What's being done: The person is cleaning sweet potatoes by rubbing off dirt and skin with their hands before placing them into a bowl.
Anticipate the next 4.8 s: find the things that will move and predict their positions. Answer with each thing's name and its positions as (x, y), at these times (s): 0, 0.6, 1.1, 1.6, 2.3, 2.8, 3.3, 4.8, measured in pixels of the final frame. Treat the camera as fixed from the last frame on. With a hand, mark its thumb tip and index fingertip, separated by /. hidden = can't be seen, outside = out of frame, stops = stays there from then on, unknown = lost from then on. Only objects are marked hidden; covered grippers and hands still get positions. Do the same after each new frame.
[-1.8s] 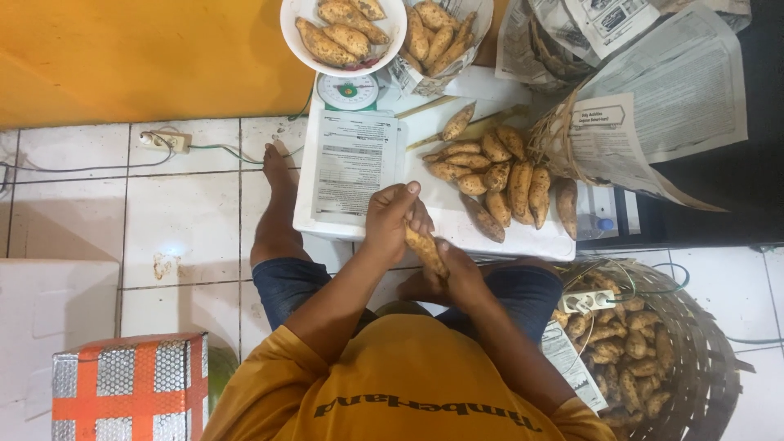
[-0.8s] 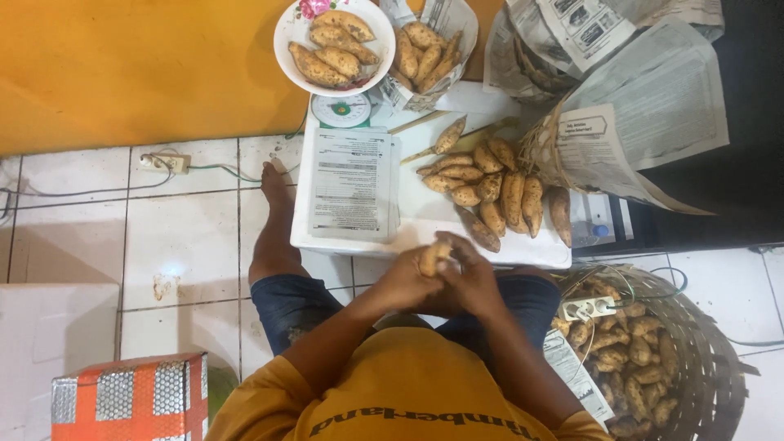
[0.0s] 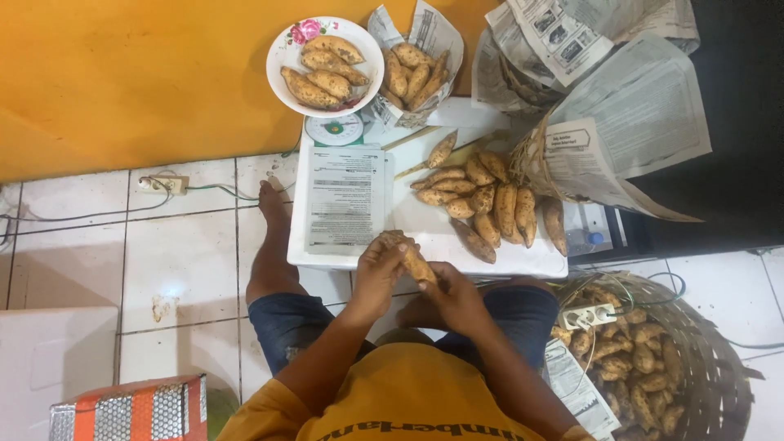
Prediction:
slender speckled sweet potato: (415, 262) (405, 281) (403, 285) (427, 269) (420, 272) (432, 279) (401, 235) (446, 258)
left hand: (405, 246)/(402, 237) (393, 238)/(391, 254) (402, 239)/(394, 255) (416, 272)/(422, 243) (427, 286)/(415, 257) (433, 289)/(424, 253) (388, 235)/(397, 233) (441, 278)/(443, 283)
right hand: (417, 287)/(423, 269) (419, 280)/(409, 297) (418, 284)/(412, 314) (458, 266)/(432, 313) (432, 256)/(428, 243) (463, 227)/(439, 247) (397, 296)/(390, 259) (462, 222)/(458, 230)

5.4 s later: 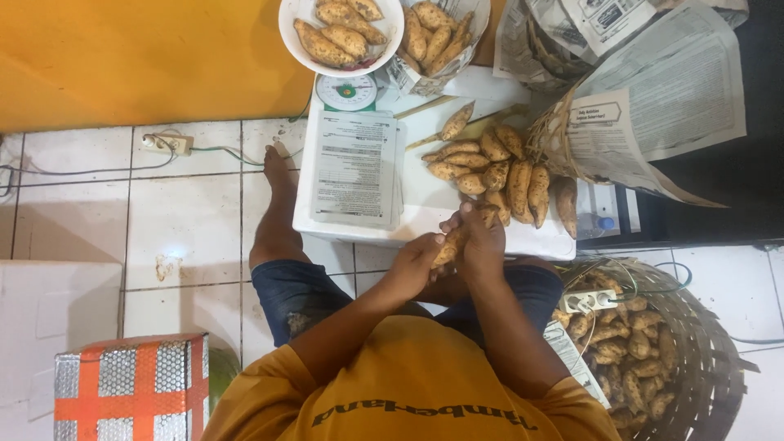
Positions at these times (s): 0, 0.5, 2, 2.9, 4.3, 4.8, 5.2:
slender speckled sweet potato: (454, 243) (455, 253) (418, 245) (416, 271) (391, 47) (358, 26) (359, 23)
left hand: (443, 236)/(448, 252) (443, 241)/(447, 274) (413, 204)/(412, 227) (400, 206)/(396, 243) (389, 196)/(393, 217) (385, 194)/(386, 220) (387, 193)/(387, 209)
right hand: (469, 205)/(471, 209) (479, 203)/(471, 218) (415, 260)/(416, 256) (431, 251)/(415, 285) (394, 74)/(407, 64) (362, 37)/(370, 31) (372, 51)/(379, 22)

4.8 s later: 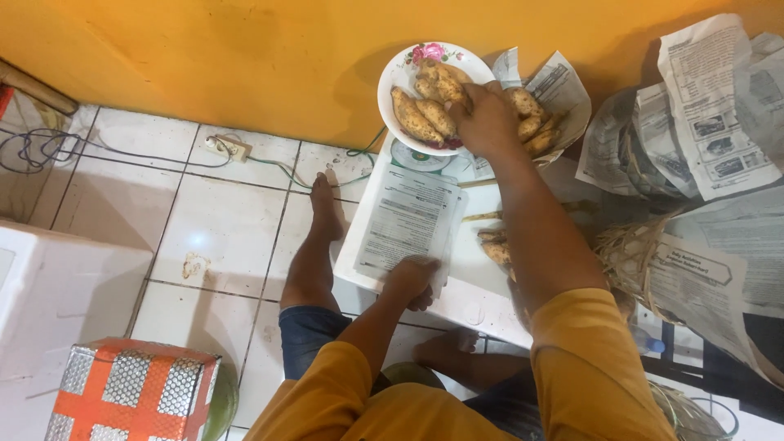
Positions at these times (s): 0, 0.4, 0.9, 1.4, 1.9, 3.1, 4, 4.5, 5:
long tapered sweet potato: (622, 322) (622, 322) (622, 322) (612, 319) (591, 349) (474, 344) (472, 338) (466, 358) (498, 355)
left hand: (434, 261)/(429, 289) (437, 263)/(431, 276) (437, 273)/(426, 297) (432, 277)/(424, 297) (437, 277)/(430, 296) (479, 304)/(474, 313) (469, 282)/(471, 317) (462, 283)/(446, 329) (526, 388)/(520, 372)
right hand: (456, 106)/(464, 98) (467, 127)/(483, 101) (525, 357)/(529, 353) (599, 328)/(616, 326) (579, 374)/(601, 359) (504, 352)/(474, 347) (489, 350)/(467, 357) (492, 359)/(467, 389) (529, 357)/(486, 392)

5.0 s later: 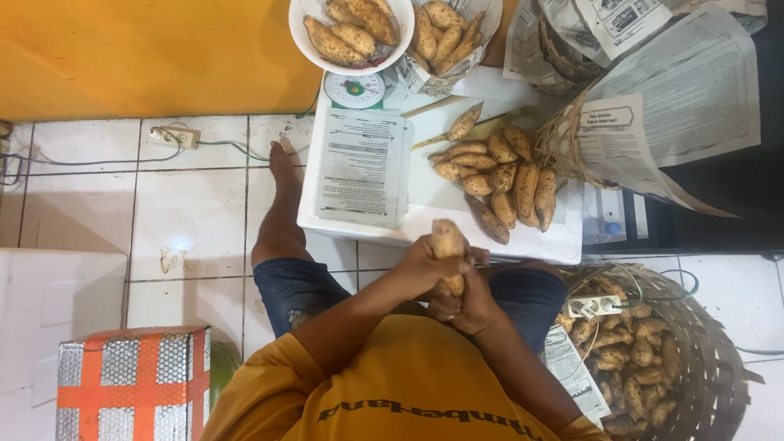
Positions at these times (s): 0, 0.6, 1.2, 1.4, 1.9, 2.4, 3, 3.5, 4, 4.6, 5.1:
long tapered sweet potato: (448, 254) (454, 245) (453, 261) (452, 262) (440, 247) (435, 277) (436, 270) (435, 262) (431, 263) (459, 239) (471, 240)
left hand: (474, 272)/(468, 261) (456, 279)/(458, 250) (455, 299)/(453, 287) (451, 292)/(446, 268) (429, 221)/(429, 214) (428, 224)/(416, 262) (441, 223)/(426, 258) (436, 214)/(427, 247) (431, 208)/(428, 245) (453, 243)/(459, 229) (451, 265)/(462, 265)
right hand: (480, 252)/(450, 294) (447, 240)/(453, 204) (463, 228)/(446, 242) (460, 261)/(457, 246) (432, 274)/(451, 241) (441, 315)/(427, 292) (419, 308)/(420, 283) (416, 276)/(425, 262) (425, 276)/(429, 258) (451, 258)/(446, 253) (467, 241)/(471, 220)

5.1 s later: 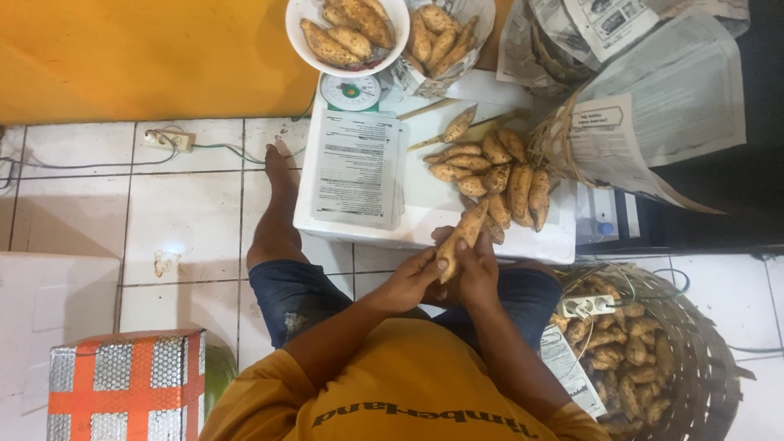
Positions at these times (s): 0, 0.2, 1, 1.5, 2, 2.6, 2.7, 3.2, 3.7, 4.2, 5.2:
long tapered sweet potato: (462, 240) (457, 253) (416, 248) (425, 243) (431, 239) (431, 246) (435, 250) (441, 267) (432, 254) (413, 235) (426, 268)
left hand: (443, 265)/(454, 265) (439, 265)/(453, 270) (403, 215)/(404, 214) (428, 242)/(420, 203) (431, 248)/(428, 220) (435, 252)/(436, 238) (436, 251)/(438, 240) (431, 250)/(445, 272) (433, 235)/(448, 260) (394, 217)/(428, 235) (428, 235)/(442, 264)
right hand: (458, 241)/(462, 220) (493, 217)/(471, 220) (431, 267)/(428, 255) (424, 270)/(423, 261) (431, 264)/(429, 254) (457, 240)/(455, 236) (449, 244)/(455, 218) (467, 219)/(456, 244) (439, 228)/(434, 201) (436, 267)/(427, 274) (439, 241)/(435, 214)

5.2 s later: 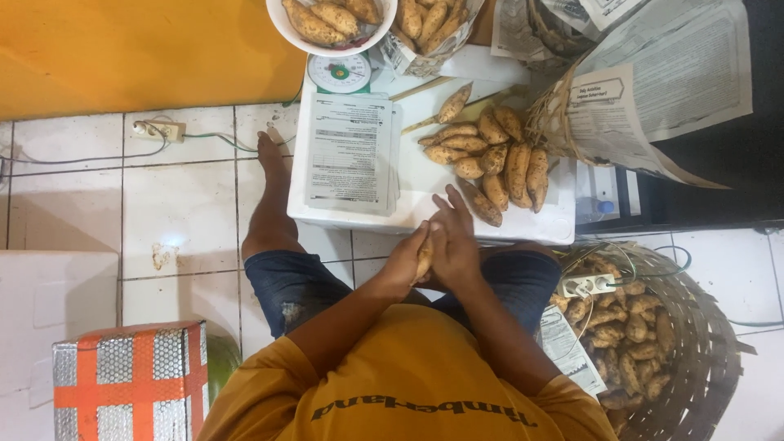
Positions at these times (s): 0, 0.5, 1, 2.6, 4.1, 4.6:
long tapered sweet potato: (425, 254) (412, 222) (447, 248) (431, 248) (409, 242) (438, 264)
left hand: (426, 220)/(441, 249) (397, 205)/(417, 230) (445, 235)/(447, 261) (427, 219)/(449, 243) (401, 210)/(418, 225) (447, 239)/(449, 264)
right hand: (437, 226)/(433, 198) (415, 248)/(409, 237) (454, 223)/(456, 216) (636, 269)/(635, 267) (427, 238)/(433, 218) (459, 221)/(446, 227)

